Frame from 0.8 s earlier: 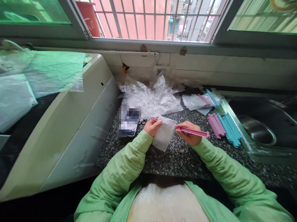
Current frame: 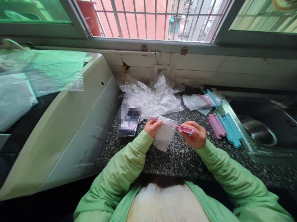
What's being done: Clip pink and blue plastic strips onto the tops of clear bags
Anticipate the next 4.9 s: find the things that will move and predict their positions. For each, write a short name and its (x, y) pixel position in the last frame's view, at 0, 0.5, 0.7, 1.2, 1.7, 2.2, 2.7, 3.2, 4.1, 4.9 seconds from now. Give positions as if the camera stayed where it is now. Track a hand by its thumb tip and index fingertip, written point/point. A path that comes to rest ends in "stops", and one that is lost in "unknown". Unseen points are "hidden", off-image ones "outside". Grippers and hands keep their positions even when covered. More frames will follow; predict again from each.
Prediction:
pink plastic sealing clip: (178, 128) (175, 130) (173, 129) (168, 124) (168, 124) (167, 123) (169, 125) (170, 128) (169, 128) (173, 123)
left hand: (165, 120)/(161, 123) (165, 122)/(163, 124) (166, 122)/(162, 125) (167, 123)/(164, 125) (167, 124)/(165, 124) (165, 123)/(164, 123) (165, 120)/(162, 123) (168, 125)/(165, 127) (169, 125)/(165, 129) (171, 128)/(166, 130)
right hand: (180, 131)/(180, 126) (178, 132)/(177, 127) (177, 131)/(176, 128) (176, 129)/(172, 125) (176, 129)/(172, 124) (177, 128)/(172, 124) (175, 129)/(173, 123) (173, 131)/(174, 132) (173, 131)/(174, 132) (178, 127)/(178, 128)

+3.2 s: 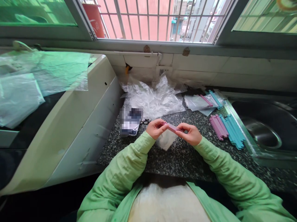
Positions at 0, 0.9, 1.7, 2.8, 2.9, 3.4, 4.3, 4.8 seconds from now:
pink plastic sealing clip: (172, 128) (171, 128) (175, 123) (187, 113) (185, 114) (186, 113) (185, 117) (179, 125)
small folded clear bag: (167, 137) (166, 137) (171, 134) (180, 125) (179, 126) (179, 125) (180, 128) (178, 132)
left hand: (170, 125)/(167, 127) (171, 125)/(167, 129) (172, 128)/(167, 130) (169, 132)/(170, 127) (170, 130)/(169, 127) (165, 127)/(167, 126) (174, 131)/(169, 136) (171, 129)/(169, 125)
right hand: (175, 131)/(176, 132) (175, 131)/(176, 132) (180, 127)/(180, 128) (191, 118)/(190, 119) (190, 119)/(189, 120) (191, 119)/(190, 120) (191, 121)/(191, 122) (186, 127)/(186, 128)

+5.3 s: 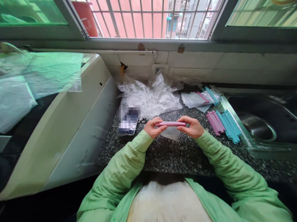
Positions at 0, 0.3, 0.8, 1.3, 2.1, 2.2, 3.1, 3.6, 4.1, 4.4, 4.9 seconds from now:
pink plastic sealing clip: (172, 124) (168, 119) (165, 115) (165, 116) (176, 116) (188, 104) (204, 96) (201, 94) (206, 97) stops
small folded clear bag: (171, 131) (168, 127) (167, 124) (167, 124) (175, 126) (185, 114) (196, 100) stops
large crinkled clear bag: (160, 89) (160, 89) (160, 89) (160, 89) (160, 89) (160, 89) (160, 89) (160, 89) (160, 94) (160, 92) (176, 106)
left hand: (168, 126)/(165, 128) (164, 122)/(160, 125) (161, 118)/(156, 123) (162, 119)/(157, 122) (175, 123)/(170, 124) (184, 116)/(180, 118) unknown
right hand: (176, 127)/(177, 125) (174, 126)/(178, 128) (174, 128)/(175, 129) (177, 125)/(176, 122) (185, 119)/(183, 117) (197, 109)/(196, 108) (206, 98)/(209, 99) (203, 94)/(206, 94) (164, 84)/(167, 81) (163, 81)/(163, 81) (193, 117)/(199, 109)

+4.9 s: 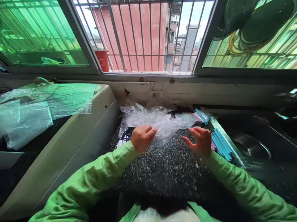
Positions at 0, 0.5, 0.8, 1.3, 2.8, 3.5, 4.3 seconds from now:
large crinkled clear bag: (167, 125) (169, 163) (171, 171) (170, 164) (173, 154) (171, 154) (168, 154)
left hand: (155, 130)/(155, 130) (147, 165)/(152, 162) (151, 172)/(156, 169) (145, 157)/(148, 153) (155, 136)/(151, 140) (156, 160)/(155, 154) (146, 175)/(148, 176)
right hand: (184, 135)/(187, 128) (194, 165)/(190, 164) (193, 174)/(188, 171) (195, 156)/(194, 160) (190, 134)/(190, 138) (192, 162)/(197, 168) (189, 154)/(188, 149)

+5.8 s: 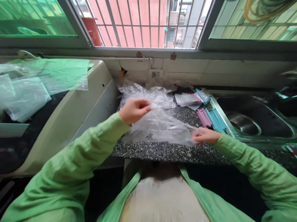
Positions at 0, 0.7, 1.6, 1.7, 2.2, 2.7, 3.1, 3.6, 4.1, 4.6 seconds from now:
large crinkled clear bag: (160, 128) (175, 120) (178, 121) (175, 120) (172, 121) (173, 124) (178, 129) (180, 133) (178, 139) (172, 139)
left hand: (153, 109)/(150, 113) (161, 101)/(159, 100) (164, 121)/(164, 115) (156, 114)/(153, 109) (146, 113)/(146, 109) (188, 160)/(186, 141) (177, 160)/(178, 151) (170, 163)/(172, 150) (160, 161)/(165, 160) (157, 138)/(155, 140)
right hand: (191, 140)/(198, 145) (192, 120)/(192, 122) (180, 104)/(181, 104) (174, 106)/(175, 102) (176, 102)/(176, 103) (192, 121)/(192, 120) (199, 137)/(204, 138) (211, 146)/(213, 145) (211, 150)/(207, 146) (194, 151)/(187, 143)

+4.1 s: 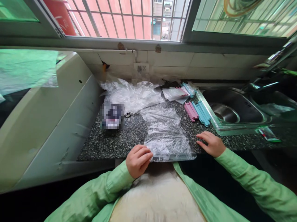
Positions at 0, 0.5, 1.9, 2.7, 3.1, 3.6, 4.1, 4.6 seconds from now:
large crinkled clear bag: (165, 134) (160, 134) (153, 131) (150, 127) (150, 131) (152, 133) (153, 137) (156, 141)
left hand: (149, 158)/(154, 156) (143, 134)/(142, 137) (144, 145)/(146, 138) (154, 146)/(156, 140) (155, 150)/(155, 144) (154, 156)/(156, 149) (152, 158)/(154, 156) (135, 142)/(142, 137)
right hand: (197, 140)/(194, 137) (182, 143)/(176, 137) (172, 132)/(178, 134) (164, 131)/(161, 130) (166, 129)/(165, 128) (173, 134)/(174, 135) (159, 155)/(157, 153) (166, 142)/(165, 143)

